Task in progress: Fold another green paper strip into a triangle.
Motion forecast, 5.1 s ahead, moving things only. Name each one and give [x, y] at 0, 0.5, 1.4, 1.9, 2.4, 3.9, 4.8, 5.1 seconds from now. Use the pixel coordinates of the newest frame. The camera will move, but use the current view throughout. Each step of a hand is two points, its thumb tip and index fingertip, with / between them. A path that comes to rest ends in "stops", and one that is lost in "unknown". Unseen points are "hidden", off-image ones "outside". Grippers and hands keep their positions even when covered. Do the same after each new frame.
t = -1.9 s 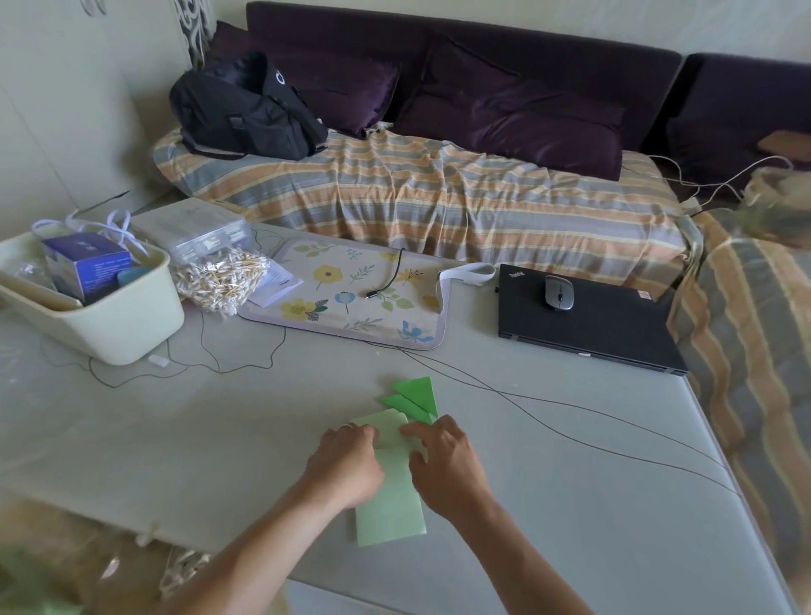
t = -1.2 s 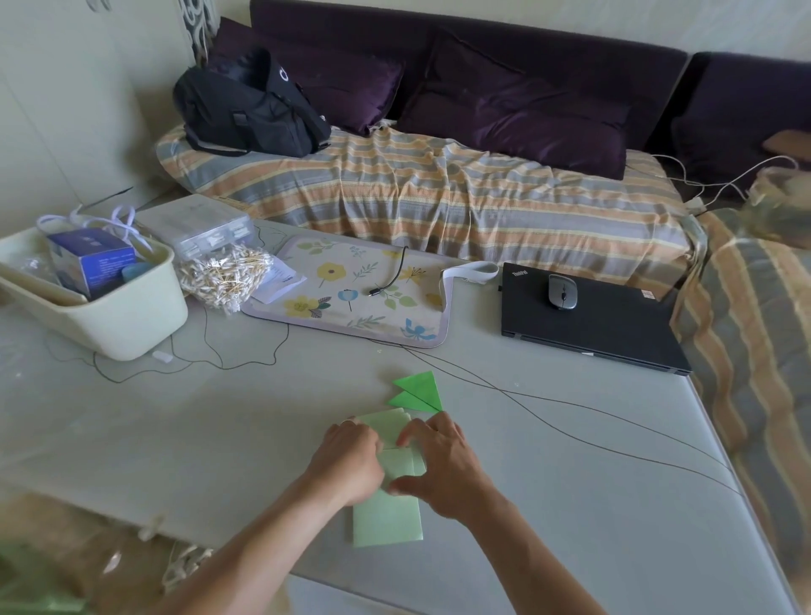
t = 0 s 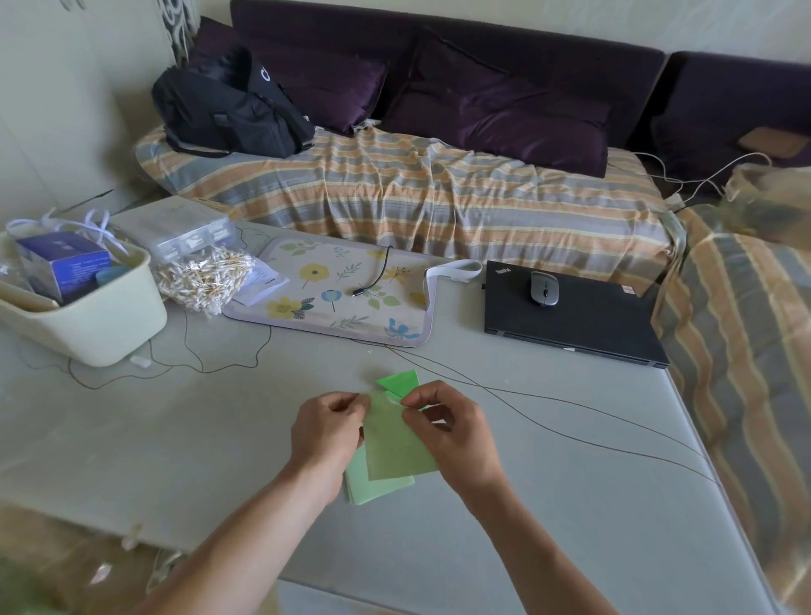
light green paper sheet: [398, 437] [387, 429] [390, 442] [395, 449] [403, 444] [415, 427] [403, 443] [397, 446]
left hand: [365, 400]/[372, 403] [390, 394]/[371, 377] [378, 421]/[388, 420] [394, 428]/[408, 421] [394, 420]/[404, 406] [400, 407]/[404, 399] [406, 394]/[403, 400] [397, 392]/[396, 396]
right hand: [409, 414]/[406, 409] [397, 429]/[392, 413] [404, 430]/[405, 429] [412, 424]/[411, 420] [408, 415]/[405, 426] [411, 409]/[412, 423] [394, 422]/[394, 436] [388, 429]/[386, 435]

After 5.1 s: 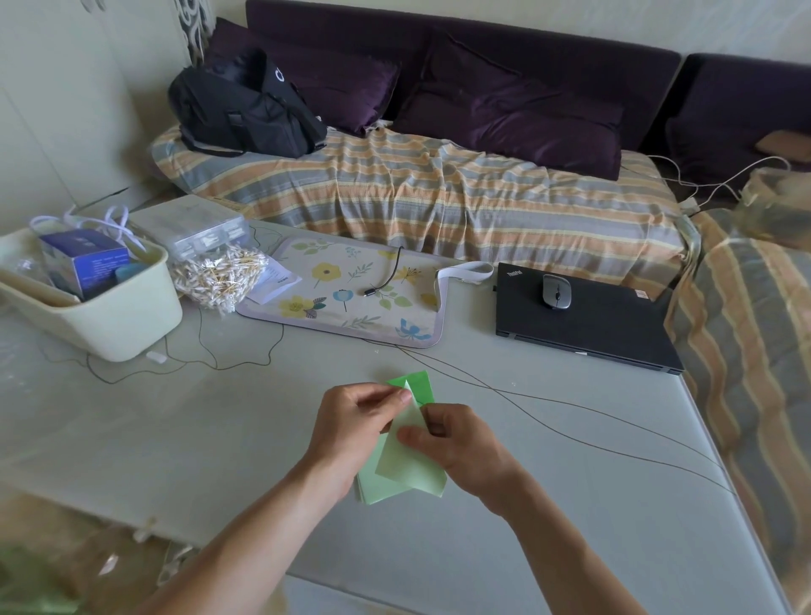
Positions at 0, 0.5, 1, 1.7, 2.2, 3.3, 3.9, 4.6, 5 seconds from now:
light green paper sheet: [409, 446] [406, 451] [422, 439] [423, 443] [417, 432] [401, 421] [429, 434] [414, 416] [415, 412]
left hand: [410, 393]/[409, 397] [400, 385]/[400, 393] [410, 409]/[415, 413] [404, 418]/[398, 439] [400, 400]/[403, 419] [380, 397]/[372, 392] [405, 438]/[400, 439] [390, 407]/[390, 407] [384, 398]/[383, 393]
right hand: [402, 430]/[398, 436] [398, 439]/[397, 443] [417, 420]/[420, 433] [432, 395]/[426, 409] [425, 403]/[425, 419] [425, 420]/[421, 428] [436, 405]/[443, 393] [423, 426]/[426, 411] [429, 415]/[426, 400]

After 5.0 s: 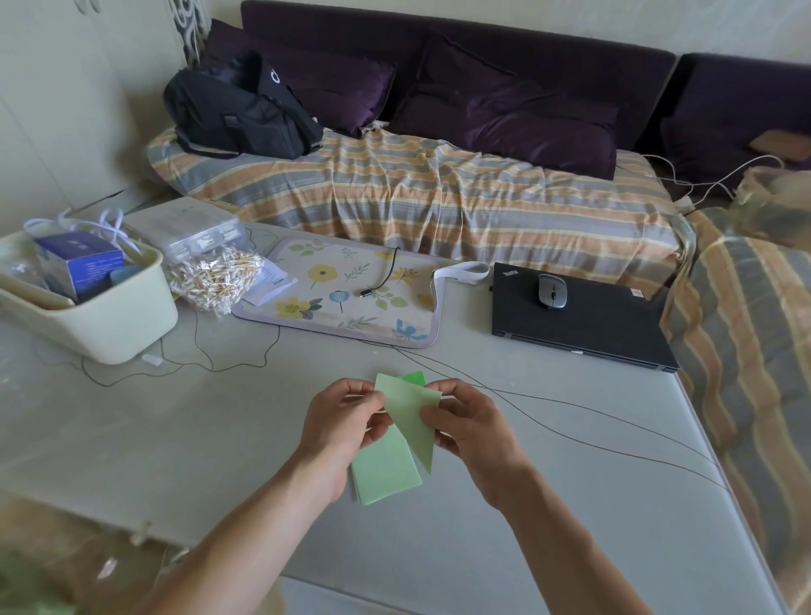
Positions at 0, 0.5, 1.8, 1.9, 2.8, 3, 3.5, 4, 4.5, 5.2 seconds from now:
light green paper sheet: [411, 412] [414, 416] [416, 426] [419, 434] [416, 452] [399, 439] [414, 447] [417, 440] [415, 446] [409, 437]
left hand: [379, 398]/[378, 394] [376, 395]/[378, 382] [398, 407]/[396, 408] [403, 410]/[401, 410] [408, 401]/[405, 409] [383, 387]/[384, 397] [403, 399]/[402, 403] [408, 403]/[408, 401] [406, 404]/[409, 411] [398, 404]/[402, 415]
right hand: [425, 415]/[421, 400] [426, 411]/[417, 401] [446, 412]/[420, 402] [432, 401]/[416, 402] [408, 406]/[410, 423] [409, 416]/[406, 428] [411, 409]/[408, 420] [419, 407]/[416, 415] [409, 408]/[409, 413] [417, 409]/[415, 419]

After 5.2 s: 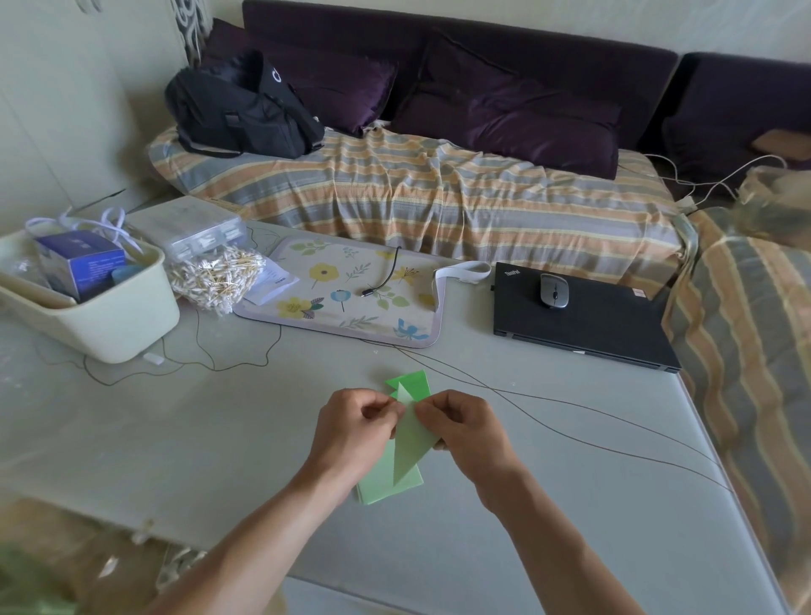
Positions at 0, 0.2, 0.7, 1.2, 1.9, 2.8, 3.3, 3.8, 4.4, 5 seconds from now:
light green paper sheet: [411, 436] [407, 430] [410, 427] [403, 430] [409, 440] [420, 466] [417, 449] [422, 448] stops
left hand: [399, 404]/[403, 415] [395, 400]/[398, 414] [377, 405]/[402, 386] [390, 392]/[395, 394] [416, 414]/[408, 407] [403, 420]/[409, 430] [387, 413]/[409, 415] [399, 425]/[393, 418] [404, 414]/[404, 414] [409, 408]/[406, 416]
right hand: [419, 409]/[416, 418] [420, 409]/[419, 419] [426, 410]/[423, 419] [421, 416]/[419, 423] [414, 408]/[414, 412] [424, 418]/[421, 389] [423, 410]/[405, 383] [413, 406]/[413, 399] [418, 412]/[420, 424] [416, 413]/[415, 423]

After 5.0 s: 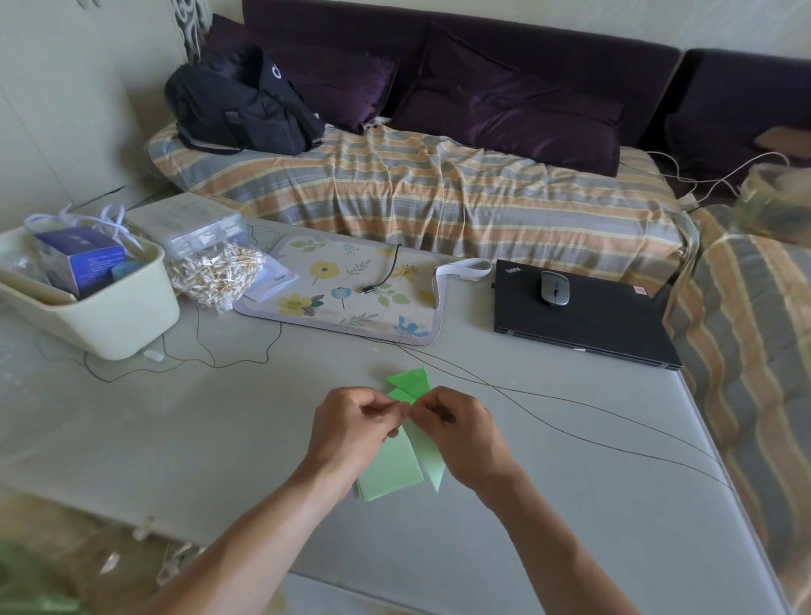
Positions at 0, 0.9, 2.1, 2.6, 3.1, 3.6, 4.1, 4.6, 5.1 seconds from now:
light green paper sheet: [424, 450] [415, 443] [413, 448] [411, 453] [416, 443] [416, 443] [418, 440] [419, 440] [420, 401]
left hand: [410, 405]/[407, 413] [390, 405]/[387, 415] [398, 413]/[402, 423] [400, 418]/[403, 424] [400, 410]/[404, 419] [404, 412]/[406, 421] [405, 409]/[399, 419] [395, 413]/[401, 422] [389, 395]/[390, 403]
right hand: [417, 410]/[416, 420] [419, 411]/[422, 423] [416, 416]/[417, 422] [416, 419]/[415, 424] [428, 414]/[424, 419] [414, 415]/[416, 401] [421, 412]/[424, 417] [415, 415]/[418, 420] [405, 415]/[423, 388]

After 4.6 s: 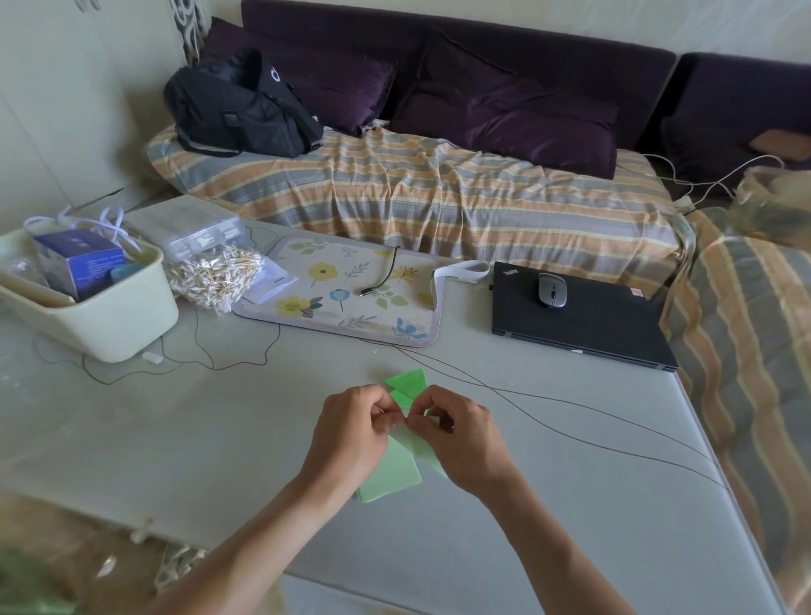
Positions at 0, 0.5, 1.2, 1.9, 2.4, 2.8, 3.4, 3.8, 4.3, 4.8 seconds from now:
light green paper sheet: [417, 441] [418, 403] [424, 419] [409, 441] [410, 444] [409, 437] stops
left hand: [393, 415]/[399, 424] [387, 397]/[388, 404] [403, 408]/[401, 414] [382, 421]/[397, 420] [406, 422]/[402, 421] [382, 419]/[391, 425] [392, 418]/[393, 425] [402, 413]/[400, 419] stops
right hand: [413, 417]/[416, 422] [403, 417]/[421, 390] [417, 415]/[418, 416] [408, 420]/[409, 426] [414, 422]/[413, 427] [414, 416]/[413, 422] [421, 420]/[421, 425] [420, 415]/[420, 420] [426, 413]/[429, 419] [435, 412]/[430, 418]

